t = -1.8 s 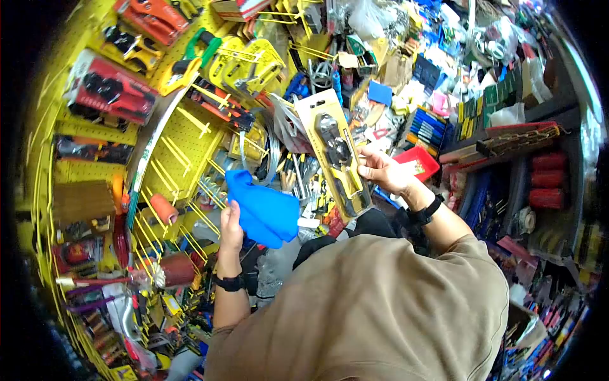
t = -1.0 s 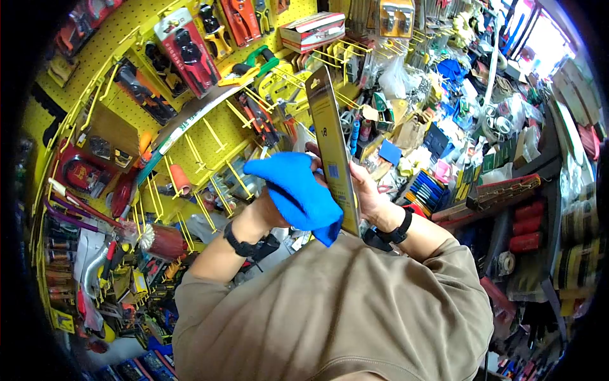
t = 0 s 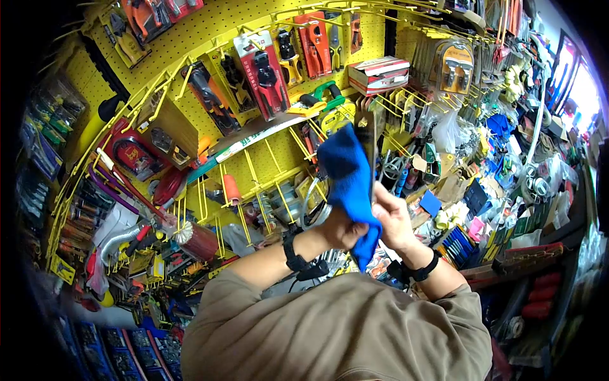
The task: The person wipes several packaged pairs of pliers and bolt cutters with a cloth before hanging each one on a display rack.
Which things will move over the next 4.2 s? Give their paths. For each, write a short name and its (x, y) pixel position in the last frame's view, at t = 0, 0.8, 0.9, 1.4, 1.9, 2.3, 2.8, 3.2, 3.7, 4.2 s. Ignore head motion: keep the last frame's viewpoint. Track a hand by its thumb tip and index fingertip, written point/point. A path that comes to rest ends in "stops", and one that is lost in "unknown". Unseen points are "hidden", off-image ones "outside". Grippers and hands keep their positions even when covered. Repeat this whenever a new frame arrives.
blue cloth: (349, 186) (364, 216) (359, 219) (401, 209) (389, 215) (394, 218) (379, 224) (378, 227) (376, 224) (382, 234)
packaged yellow-handled bolt cutter: (367, 152) (377, 156) (379, 157) (391, 171) (392, 181) (392, 184) (379, 198) (372, 217) (366, 236) (373, 248)
left hand: (369, 225)/(376, 211) (315, 174)/(335, 168) (314, 172)/(336, 165) (324, 179)/(346, 172) (381, 243)/(377, 201) (362, 239)/(361, 204) (340, 243)/(358, 223) (345, 229)/(346, 239) (362, 229)/(359, 236) (372, 231)/(375, 236)
right hand: (368, 206)/(363, 181) (409, 170)/(407, 156) (390, 186)/(388, 175) (398, 196)/(381, 181) (380, 195)/(379, 191) (403, 190)/(397, 185) (391, 193)/(383, 189) (391, 196)/(389, 193) (384, 203)/(389, 191) (386, 207)/(389, 198)

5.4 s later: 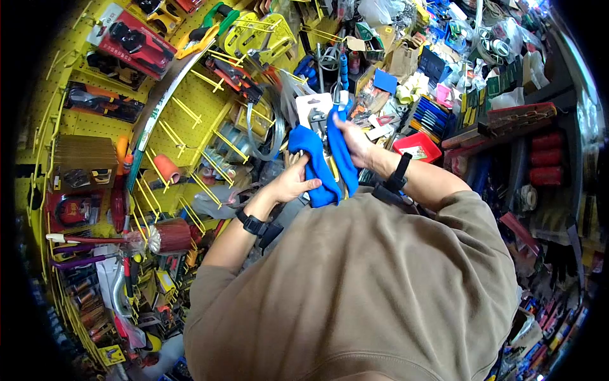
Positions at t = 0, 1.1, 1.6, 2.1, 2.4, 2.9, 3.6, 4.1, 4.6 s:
blue cloth: (325, 162) (327, 131) (327, 147) (289, 173) (291, 188) (277, 80) (301, 202) (305, 190) (230, 173)
packaged yellow-handled bolt cutter: (324, 143) (314, 144) (302, 139) (223, 147) (208, 172) (248, 177) (197, 180) (193, 160) (150, 135)
left hand: (323, 179)/(322, 148) (290, 113)/(281, 110) (272, 116)/(276, 105) (174, 150)/(189, 124) (160, 184)/(192, 125) (200, 164)/(234, 126) (145, 186)/(171, 138) (141, 169)/(172, 119) (127, 153)/(144, 128)
right hand: (329, 113)/(318, 118) (310, 135)/(307, 109) (303, 122)/(298, 111) (278, 187)/(269, 161) (272, 184)/(275, 174) (275, 131)/(238, 89) (329, 191)/(318, 181) (270, 185)/(252, 159) (192, 158)/(187, 141)

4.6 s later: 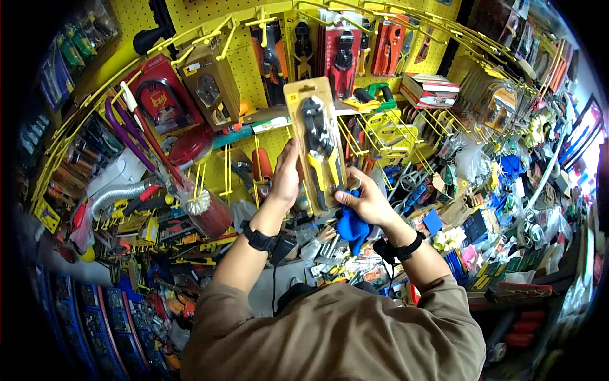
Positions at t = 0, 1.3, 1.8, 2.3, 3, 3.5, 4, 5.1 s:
blue cloth: (353, 226) (298, 197) (274, 198) (266, 182) (269, 176) (276, 167) (279, 161) (278, 151)
packaged yellow-handled bolt cutter: (318, 146) (243, 115) (236, 106) (233, 93) (240, 86) (243, 79) (245, 72) (240, 70)
left hand: (292, 137)/(312, 134) (264, 163)/(254, 149) (250, 147)/(250, 133) (238, 139)/(232, 127) (204, 111)/(198, 107) (197, 114)/(192, 112) (200, 116)/(194, 114) (200, 119)/(195, 118)
right hand: (335, 193)/(337, 177) (280, 165)/(284, 140) (261, 156)/(275, 137) (259, 135)/(272, 119) (262, 128)/(275, 119) (261, 112)/(274, 95) (261, 101)/(277, 89) (251, 96)/(267, 88)

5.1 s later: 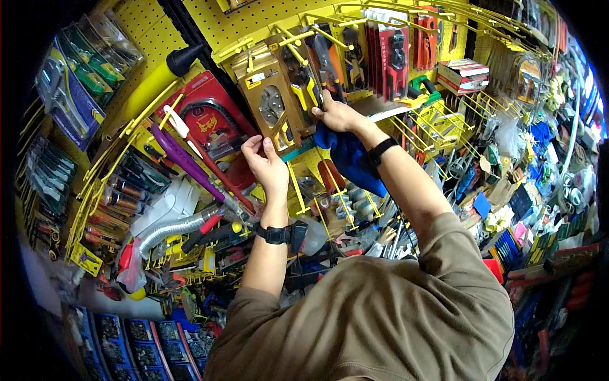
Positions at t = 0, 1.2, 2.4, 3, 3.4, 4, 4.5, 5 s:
blue cloth: (350, 159) (354, 154) (487, 116) (258, 192) (282, 171) (294, 155) (286, 155) (287, 157)
left hand: (266, 137)/(259, 136) (278, 164)/(268, 159) (263, 173)/(259, 168) (257, 179)/(254, 165) (275, 160)/(264, 151) (272, 145)/(282, 140) (269, 144)/(274, 140) (271, 144)/(276, 139)
right hand: (313, 107)/(325, 97) (310, 96)/(319, 70) (440, 57)/(442, 49) (143, 105)/(166, 70) (234, 50)/(256, 49) (300, 30)/(288, 24) (268, 38)/(259, 32) (262, 49)/(249, 37)

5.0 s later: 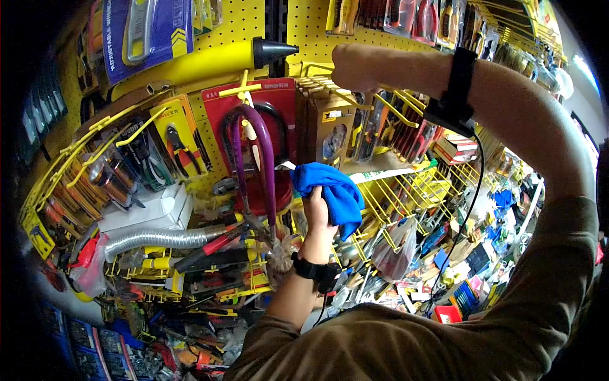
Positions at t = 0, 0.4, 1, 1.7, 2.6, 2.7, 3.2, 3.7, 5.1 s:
blue cloth: (330, 193) (331, 193) (333, 194) (349, 215) (391, 150) (386, 149) (404, 154) (405, 174) hidden
left hand: (318, 177)/(322, 173) (320, 175)/(325, 172) (325, 177)/(329, 174) (343, 201)/(342, 190) (383, 138)/(389, 127) (379, 138)/(387, 127) (405, 139)/(408, 122) (409, 159)/(399, 127) unknown
right hand: (369, 90)/(362, 74) (350, 74)/(357, 64) (347, 82)/(357, 77) (390, 91)/(399, 96) (389, 104)/(381, 98) (384, 106)/(378, 98) (386, 109)/(382, 96) (417, 62)/(422, 73) unknown

